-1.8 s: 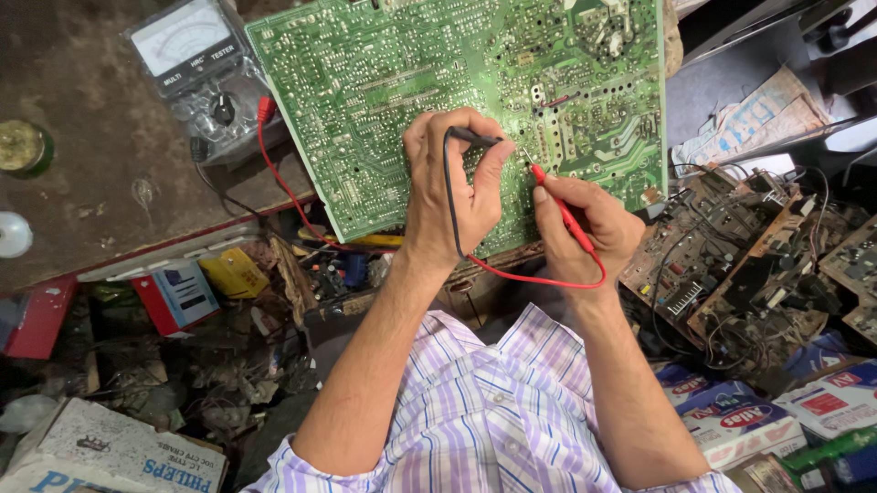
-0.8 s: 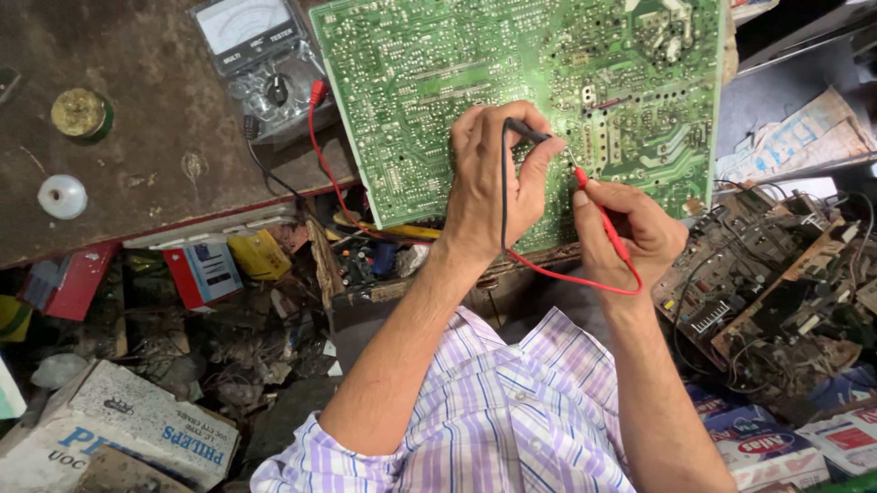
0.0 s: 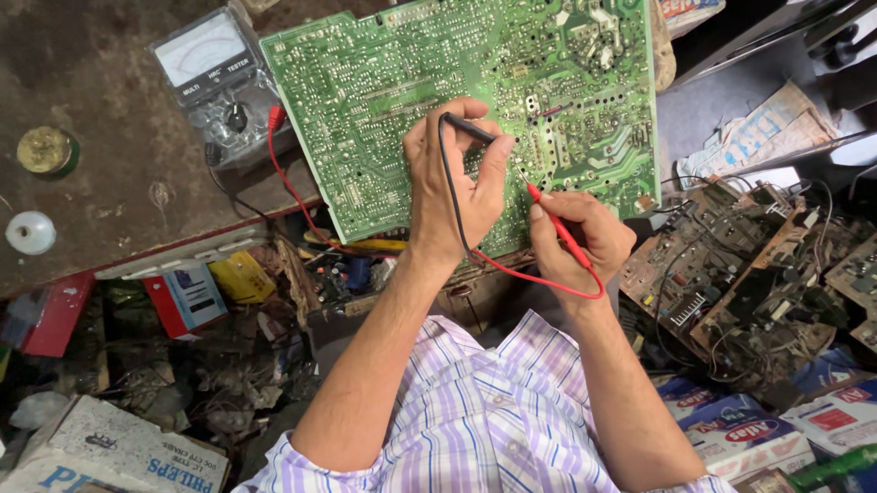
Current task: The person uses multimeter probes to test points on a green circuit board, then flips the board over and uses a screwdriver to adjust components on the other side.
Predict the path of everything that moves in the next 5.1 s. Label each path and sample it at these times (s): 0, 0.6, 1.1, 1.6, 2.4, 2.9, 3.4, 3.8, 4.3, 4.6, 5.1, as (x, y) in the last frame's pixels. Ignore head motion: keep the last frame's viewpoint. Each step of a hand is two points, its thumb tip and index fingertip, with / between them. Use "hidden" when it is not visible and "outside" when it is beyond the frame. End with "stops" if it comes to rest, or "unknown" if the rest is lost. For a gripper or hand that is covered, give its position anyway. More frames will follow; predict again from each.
red multimeter probe: (558, 225) (552, 219) (551, 219) (550, 219) (559, 214) (566, 215) (557, 216) (555, 216) (554, 216) (560, 223) (576, 227)
left hand: (507, 144)/(482, 111) (507, 147)/(487, 119) (508, 146)/(487, 124) (506, 145)/(485, 114) (501, 149)/(478, 125) (501, 151)/(481, 131) (501, 153)/(479, 133) (501, 153)/(482, 134) (500, 150)/(477, 125) (498, 146)/(473, 116) (499, 146)/(472, 112)
right hand: (538, 204)/(548, 202) (533, 198)/(542, 195) (533, 196)/(541, 193) (533, 199)/(541, 196) (541, 193)/(551, 189) (547, 196)/(555, 189) (538, 198)/(547, 193) (538, 197)/(545, 193) (536, 197)/(544, 192) (540, 204)/(547, 202) (557, 206)/(564, 207)

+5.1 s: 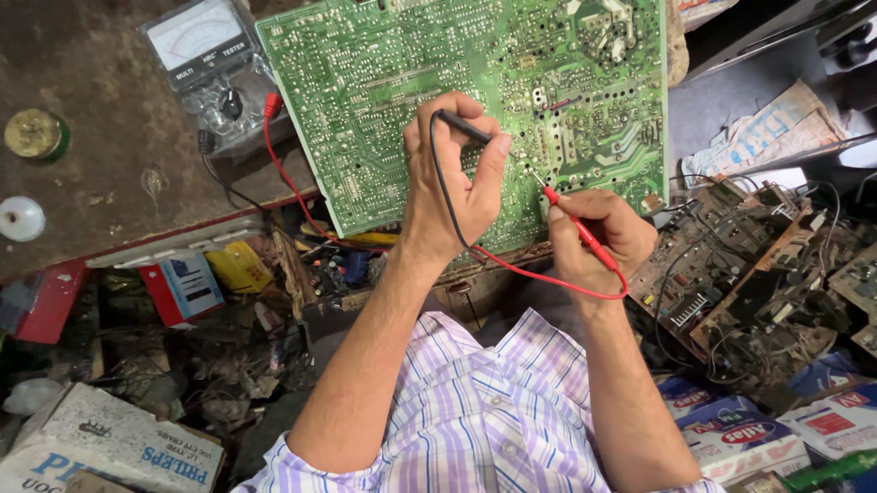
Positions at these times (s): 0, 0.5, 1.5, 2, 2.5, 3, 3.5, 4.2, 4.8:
black multimeter probe: (469, 129) (472, 129) (473, 130) (472, 131) (470, 128) (476, 130) (478, 131) (475, 135) (451, 113)
red multimeter probe: (578, 226) (574, 219) (570, 218) (568, 219) (565, 230) (562, 229) (555, 219) (555, 224) (627, 196)
left hand: (501, 141)/(475, 106) (506, 145)/(482, 109) (506, 147)/(486, 118) (505, 147)/(484, 118) (509, 140)/(482, 108) (512, 145)/(488, 120) (513, 147)/(488, 127) (514, 150)/(489, 130) (486, 105)/(461, 101)
right hand: (559, 203)/(567, 205) (553, 197)/(564, 196) (551, 195)/(559, 192) (546, 195)/(558, 191) (546, 204)/(555, 206) (542, 202)/(552, 204) (535, 199)/(542, 194) (533, 206)/(538, 200) (604, 176)/(615, 168)

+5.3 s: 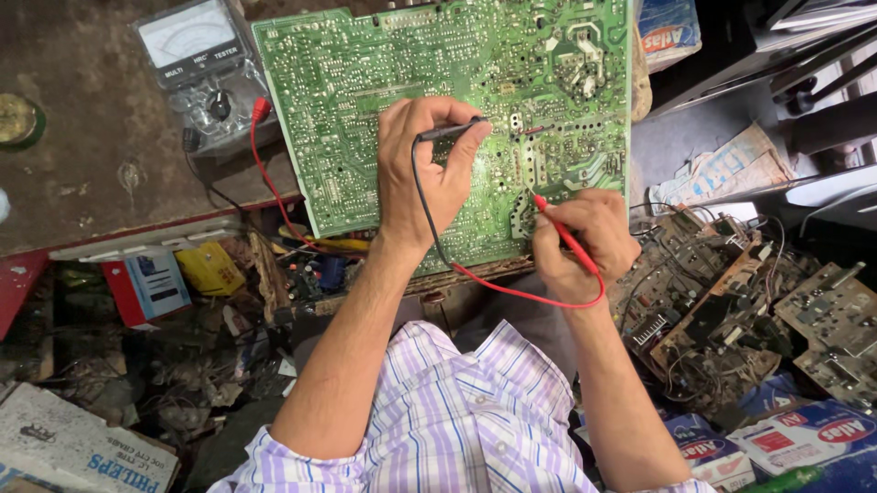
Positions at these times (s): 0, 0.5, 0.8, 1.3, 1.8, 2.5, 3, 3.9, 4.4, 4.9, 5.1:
red multimeter probe: (566, 234) (557, 220) (558, 223) (551, 214) (550, 212) (559, 226) (553, 211) (566, 231) (565, 229) (606, 211) (596, 210)
right hand: (549, 211)/(552, 208) (543, 196)/(546, 199) (545, 198)/(548, 201) (539, 193)/(551, 202) (539, 192)/(549, 197) (539, 196)/(548, 201) (537, 186)/(546, 191) (546, 204)/(558, 211) (545, 201)/(554, 209) (587, 188)/(595, 188) (576, 190)/(583, 183)

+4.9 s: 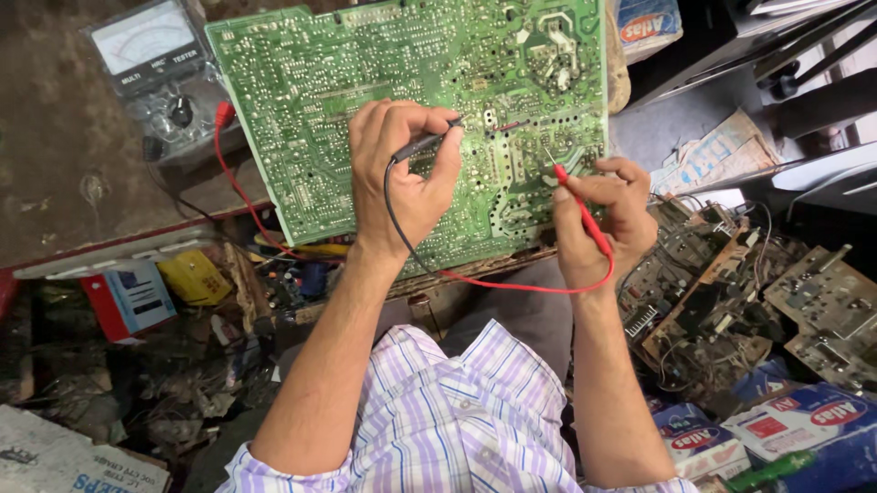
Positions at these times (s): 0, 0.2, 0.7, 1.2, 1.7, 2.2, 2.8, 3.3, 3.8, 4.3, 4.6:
black multimeter probe: (425, 142) (425, 143) (424, 144) (426, 145) (428, 146) (422, 152) (416, 155) stops
red multimeter probe: (582, 210) (572, 208) (570, 203) (570, 206) (564, 209) (571, 202) (559, 175) (560, 178) (562, 193) (623, 203) (603, 224)
right hand: (563, 187)/(570, 186) (552, 189)/(559, 182) (545, 186)/(556, 176) (549, 185)/(557, 186) (541, 191)/(552, 183) (542, 197)/(555, 181) (531, 175)/(542, 166) (532, 180)/(542, 169) (535, 197)/(547, 184) (599, 185)/(613, 181) (586, 201)/(599, 193)

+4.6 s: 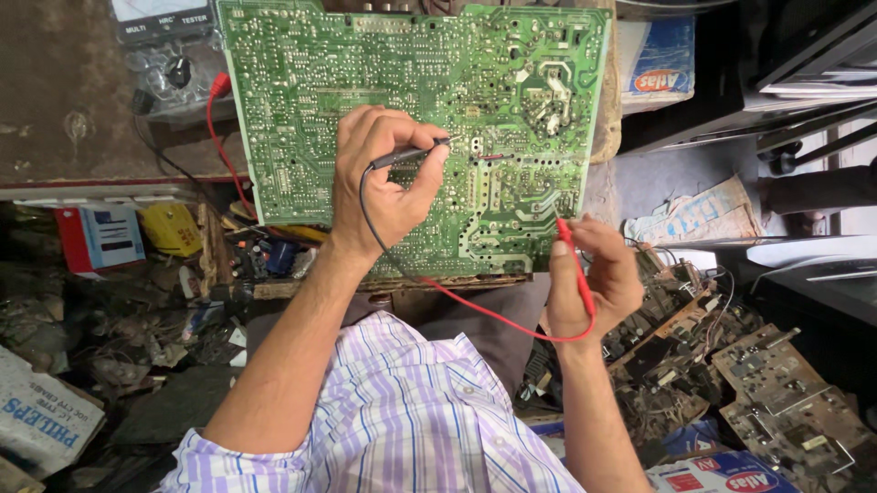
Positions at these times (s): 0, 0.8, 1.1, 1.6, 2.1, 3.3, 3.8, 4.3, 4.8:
red multimeter probe: (575, 267) (572, 229) (571, 222) (572, 218) (573, 220) (578, 291) (550, 245) (552, 256) (566, 268)
left hand: (441, 147)/(419, 143) (437, 145)/(417, 142) (438, 146)/(418, 142) (438, 146)/(418, 141) (439, 145)/(419, 141) (446, 144)/(427, 139) (443, 145)/(426, 141) (444, 144)/(427, 140) (451, 147)/(447, 137)
right hand: (565, 241)/(579, 237) (548, 215)/(558, 203) (549, 207)/(553, 198) (553, 205)/(556, 194) (552, 207)/(557, 198) (568, 272)/(577, 266) (534, 227)/(543, 222) (537, 232)/(545, 234) (551, 249)/(555, 249)

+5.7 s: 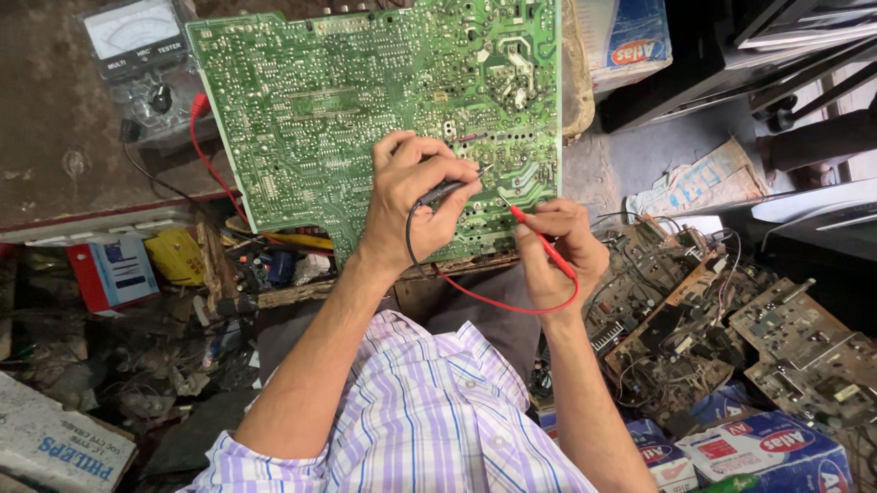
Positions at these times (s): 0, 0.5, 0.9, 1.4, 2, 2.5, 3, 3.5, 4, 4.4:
red multimeter probe: (543, 241) (536, 235) (537, 234) (547, 231) (538, 216) (536, 211) (561, 226) (553, 226) (551, 224) (547, 222)
left hand: (474, 188)/(469, 178) (475, 191)/(469, 179) (473, 190)/(467, 183) (472, 192)/(466, 183) (472, 201)/(465, 197) (471, 206)/(466, 201) (465, 192)/(458, 187) (474, 188)/(464, 176) (473, 181)/(461, 172) (472, 185)/(455, 179)
right hand: (522, 225)/(531, 222) (519, 220)/(526, 215) (520, 219)/(526, 215) (529, 216)/(536, 210) (520, 204)/(527, 198) (517, 198)/(520, 190) (545, 210)/(550, 207) (534, 212)/(541, 206) (532, 210)/(539, 202) (528, 211)/(534, 203)

